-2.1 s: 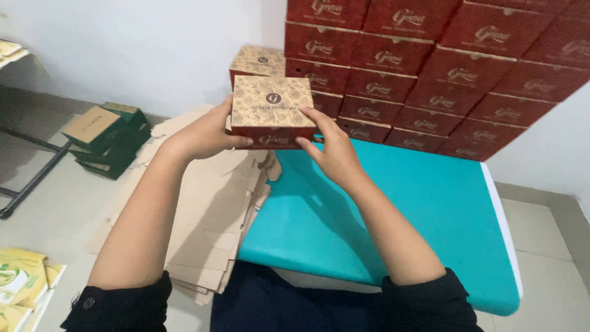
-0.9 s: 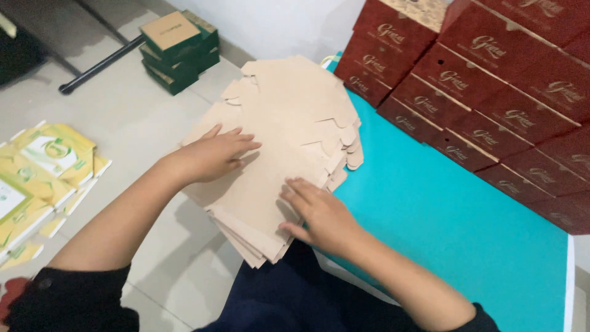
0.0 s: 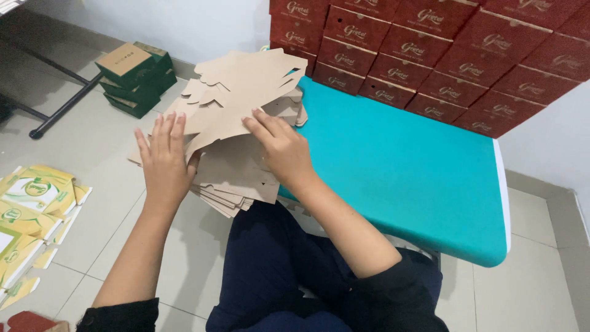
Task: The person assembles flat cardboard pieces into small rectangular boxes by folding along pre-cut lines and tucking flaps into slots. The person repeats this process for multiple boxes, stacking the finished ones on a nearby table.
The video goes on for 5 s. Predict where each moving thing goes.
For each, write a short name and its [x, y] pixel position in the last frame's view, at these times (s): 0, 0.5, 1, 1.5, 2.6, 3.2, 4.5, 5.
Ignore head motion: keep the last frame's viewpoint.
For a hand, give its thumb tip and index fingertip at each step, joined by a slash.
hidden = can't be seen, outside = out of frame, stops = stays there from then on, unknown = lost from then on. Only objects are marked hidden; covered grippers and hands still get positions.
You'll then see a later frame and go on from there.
red and tan die-cut cardboard box blank: [242, 94] [348, 153] [404, 163] [406, 160] [406, 160] [403, 164] stops
left hand: [197, 152]/[184, 114] [197, 156]/[161, 127] [387, 259]/[408, 235] [384, 245]/[397, 208] [386, 236]/[379, 207] [377, 236]/[388, 199] [380, 233]/[387, 190] [381, 234]/[388, 190]
right hand: [262, 129]/[247, 121] [404, 213]/[391, 204] [450, 218]/[441, 217] [412, 218]/[407, 199] [424, 221]/[415, 214] [397, 225]/[410, 204] [430, 209]/[428, 200] [424, 204]/[416, 201]

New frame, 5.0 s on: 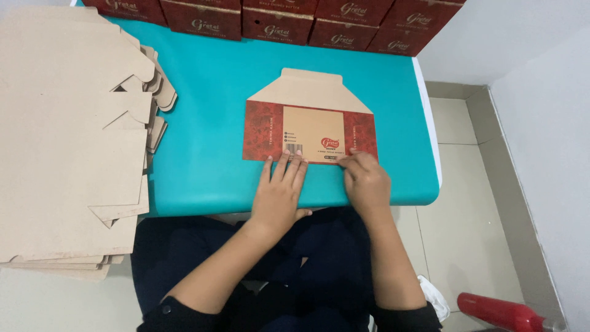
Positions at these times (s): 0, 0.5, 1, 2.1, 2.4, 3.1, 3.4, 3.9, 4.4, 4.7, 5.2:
red and tan die-cut cardboard box blank: [312, 122] [313, 124] [323, 127] [313, 110] [314, 110] [312, 110] [313, 109] [374, 72] [320, 127] stops
left hand: [310, 215]/[304, 163] [278, 163]/[247, 115] [281, 163]/[247, 103] [318, 209]/[296, 163] [314, 235]/[297, 166] [316, 233]/[303, 168] [316, 235]/[303, 168] [326, 220]/[315, 161] [240, 177]/[249, 154] [246, 167]/[245, 162] [255, 177]/[254, 160]
right hand: [348, 165]/[339, 164] [340, 165]/[367, 130] [351, 166]/[383, 136] [314, 178]/[309, 162] [307, 178]/[302, 167] [377, 133]/[376, 123] [365, 111]/[379, 99] [435, 93]/[444, 72] [315, 183]/[307, 168] [292, 187]/[304, 166] [258, 180]/[266, 158]

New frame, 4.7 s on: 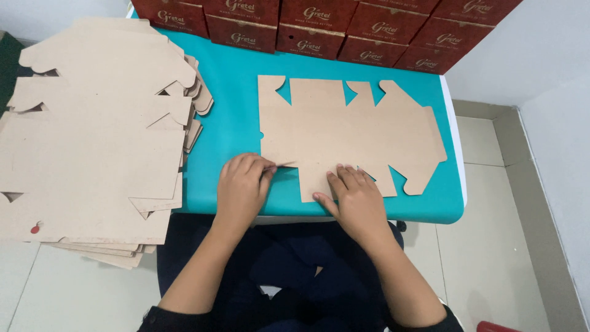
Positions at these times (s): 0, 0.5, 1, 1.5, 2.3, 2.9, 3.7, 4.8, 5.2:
red and tan die-cut cardboard box blank: [346, 135] [347, 133] [349, 134] [347, 143] [346, 136] [347, 138] [338, 139] [332, 137] [332, 136]
left hand: [273, 171]/[272, 166] [282, 181]/[282, 165] [289, 188]/[293, 166] [290, 191]/[288, 172] [304, 192]/[294, 171] [318, 219]/[292, 172] [345, 232]/[339, 178] [357, 234]/[355, 178] [358, 231]/[360, 178]
right hand: [317, 194]/[330, 174] [284, 184]/[293, 163] [296, 203]/[301, 168] [317, 207]/[315, 184] [320, 167]/[314, 156] [347, 190]/[342, 176] [375, 203]/[377, 180] [374, 218]/[378, 185] [401, 177]/[420, 165]

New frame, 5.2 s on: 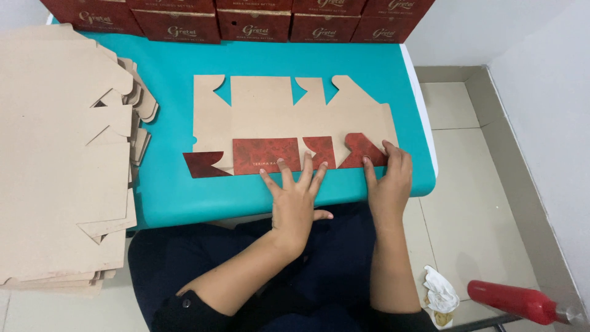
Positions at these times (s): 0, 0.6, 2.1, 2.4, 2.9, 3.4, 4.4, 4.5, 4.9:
red and tan die-cut cardboard box blank: [290, 124] [292, 125] [319, 149] [316, 138] [315, 134] [322, 142] [314, 147] stops
left hand: [330, 219]/[325, 164] [336, 223]/[338, 164] [276, 211]/[274, 198] [272, 224]/[276, 224] [281, 220]/[280, 221] [264, 219]/[265, 217] [231, 171]/[223, 176] [235, 181]/[226, 179] [264, 193]/[241, 171]
right hand: [367, 157]/[384, 142] [353, 177]/[345, 165] [291, 244]/[289, 243] [290, 229]/[284, 225] [304, 216]/[297, 210] [341, 206]/[333, 196] [252, 172]/[254, 165] [255, 179]/[256, 171] [272, 215]/[274, 177]

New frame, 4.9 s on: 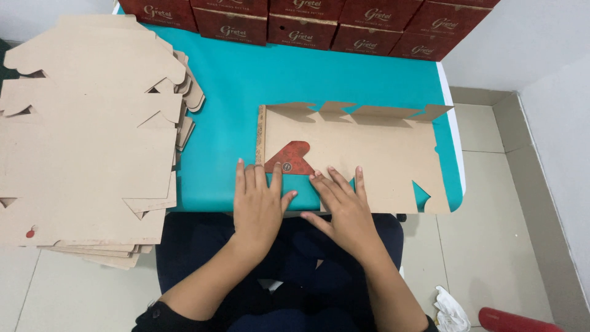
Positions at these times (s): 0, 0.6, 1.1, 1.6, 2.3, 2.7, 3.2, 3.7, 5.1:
red and tan die-cut cardboard box blank: [350, 152] [350, 147] [350, 148] [350, 147] [350, 144] [348, 144] [348, 143] [347, 144] [312, 95]
left hand: [296, 191]/[276, 167] [335, 220]/[320, 171] [333, 222]/[319, 176] [353, 232]/[350, 177] [366, 231]/[357, 176] [365, 231]/[356, 178] [368, 235]/[355, 179] [368, 235]/[355, 178] [316, 125]/[320, 118]
right hand: [302, 214]/[308, 177] [338, 171]/[359, 139] [343, 196]/[340, 175] [384, 207]/[393, 176] [391, 187]/[385, 174] [405, 202]/[413, 180] [434, 174]/[458, 159] [416, 175]/[445, 164] [373, 125]/[374, 120]

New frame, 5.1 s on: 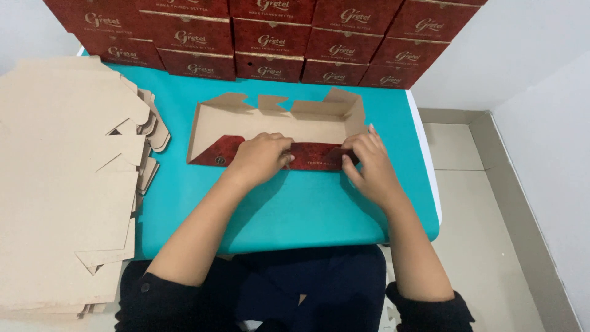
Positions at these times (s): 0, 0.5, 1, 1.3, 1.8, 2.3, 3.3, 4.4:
red and tan die-cut cardboard box blank: [281, 129] [272, 107] [275, 108] [274, 107] [269, 107] [268, 110] [287, 100] [306, 110]
left hand: [288, 158]/[292, 150] [304, 135]/[304, 124] [301, 138]/[302, 133] [301, 138]/[302, 135] [307, 138]/[305, 112] [255, 146]/[241, 137] [285, 122]/[277, 121] [301, 141]/[297, 144]
right hand: [343, 157]/[344, 152] [338, 132]/[339, 126] [343, 128]/[343, 122] [339, 128]/[338, 120] [330, 132]/[324, 124] [330, 131]/[325, 124] [330, 134]/[323, 130] [401, 117]/[398, 104]

